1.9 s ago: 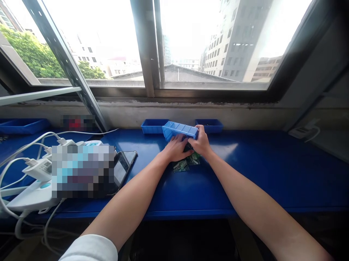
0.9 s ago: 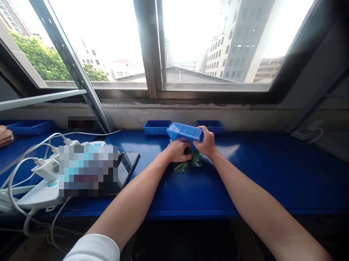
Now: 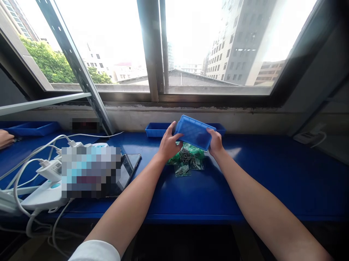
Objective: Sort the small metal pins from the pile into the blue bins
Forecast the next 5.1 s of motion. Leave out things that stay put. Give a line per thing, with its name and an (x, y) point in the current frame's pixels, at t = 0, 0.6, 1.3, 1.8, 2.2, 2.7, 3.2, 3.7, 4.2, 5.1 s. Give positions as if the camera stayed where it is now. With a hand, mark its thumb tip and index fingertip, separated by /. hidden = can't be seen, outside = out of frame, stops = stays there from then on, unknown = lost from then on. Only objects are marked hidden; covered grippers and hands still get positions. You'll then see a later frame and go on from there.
blue plastic bin: (194, 133) (180, 128) (187, 129) stops
left hand: (181, 142)/(184, 136) (175, 136)/(172, 136) (180, 137)/(178, 131) (178, 138)/(175, 129) (176, 137)/(174, 138) (178, 140)/(177, 134) (161, 134)/(158, 127) (168, 138)/(164, 127) (170, 137)/(169, 133) (184, 150)/(181, 141)
right hand: (207, 128)/(202, 130) (192, 140)/(193, 128) unknown

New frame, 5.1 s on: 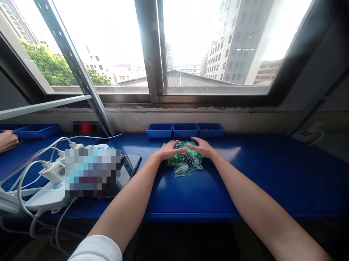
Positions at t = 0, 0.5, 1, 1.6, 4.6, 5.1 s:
blue plastic bin: (211, 130) (211, 130) (211, 130) (210, 130) (189, 134) (186, 135)
left hand: (183, 150)/(180, 141) (186, 153)/(186, 144) (182, 145)/(184, 143) (180, 143)/(180, 139) (192, 144)/(189, 129) (195, 148)/(192, 134)
right hand: (188, 146)/(190, 137) (187, 146)/(185, 143) (184, 150)/(184, 142) (210, 139)/(214, 129) unknown

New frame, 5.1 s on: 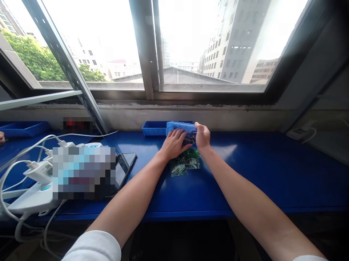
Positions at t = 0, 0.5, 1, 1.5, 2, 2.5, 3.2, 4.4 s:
left hand: (192, 145)/(189, 132) (191, 145)/(186, 133) (192, 147)/(186, 135) (192, 149)/(187, 141) (193, 154)/(190, 142) (193, 157)/(193, 144) (194, 156)/(192, 146) (176, 136)/(176, 136)
right hand: (197, 123)/(195, 127) (198, 125)/(195, 128) (198, 127)/(196, 129) (197, 128)/(197, 130) (198, 129)/(197, 129) (198, 130)/(198, 129) (202, 129)/(203, 127) (204, 122)/(204, 121)

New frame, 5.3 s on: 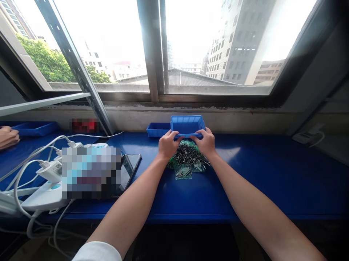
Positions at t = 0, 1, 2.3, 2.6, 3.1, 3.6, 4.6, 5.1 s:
blue plastic bin: (188, 126) (218, 132) (211, 131) stops
left hand: (181, 136)/(179, 133) (174, 138)/(174, 138) (172, 143)/(168, 133) (164, 138)/(163, 131) (165, 139)/(160, 130) (165, 135)/(161, 129) (185, 146)/(181, 141) (186, 145)/(183, 141)
right hand: (191, 135)/(195, 134) (220, 137)/(224, 136) (206, 140)/(212, 130) (204, 141)/(212, 129) (204, 140)/(212, 129) (209, 131)/(214, 128) (184, 155)/(188, 139) (185, 153)/(187, 141)

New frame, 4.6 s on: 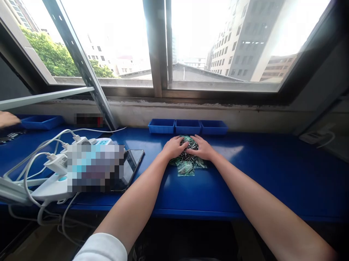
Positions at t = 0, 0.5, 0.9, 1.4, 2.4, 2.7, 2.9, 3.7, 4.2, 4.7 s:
left hand: (188, 143)/(184, 138) (189, 142)/(186, 138) (188, 140)/(186, 137) (185, 138)/(185, 139) (192, 149)/(188, 137) (191, 147)/(183, 136) (189, 143)/(183, 134) (189, 143)/(186, 138) (187, 140)/(187, 135) (190, 142)/(183, 139)
right hand: (187, 151)/(190, 136) (188, 150)/(190, 138) (189, 145)/(190, 140) (192, 140)/(195, 144) (191, 145)/(194, 137) (194, 142)/(194, 137) (193, 142)/(194, 138) (190, 147)/(191, 139) (192, 142)/(193, 136) (198, 139)/(198, 133)

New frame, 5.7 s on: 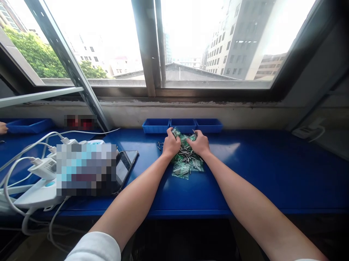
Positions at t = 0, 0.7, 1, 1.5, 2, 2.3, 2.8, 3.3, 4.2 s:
left hand: (177, 137)/(173, 129) (180, 137)/(176, 135) (185, 150)/(178, 136) (184, 143)/(181, 132) (181, 137)/(176, 130) (182, 136)/(181, 134) (178, 141)/(178, 136) (182, 162)/(181, 139) (188, 150)/(182, 139)
right hand: (188, 138)/(194, 132) (185, 141)/(192, 133) (185, 153)/(188, 134) (188, 148)/(188, 132) (193, 138)/(193, 129) (198, 132)/(195, 126) (182, 148)/(187, 128) (185, 153)/(183, 132) (196, 143)/(191, 132)

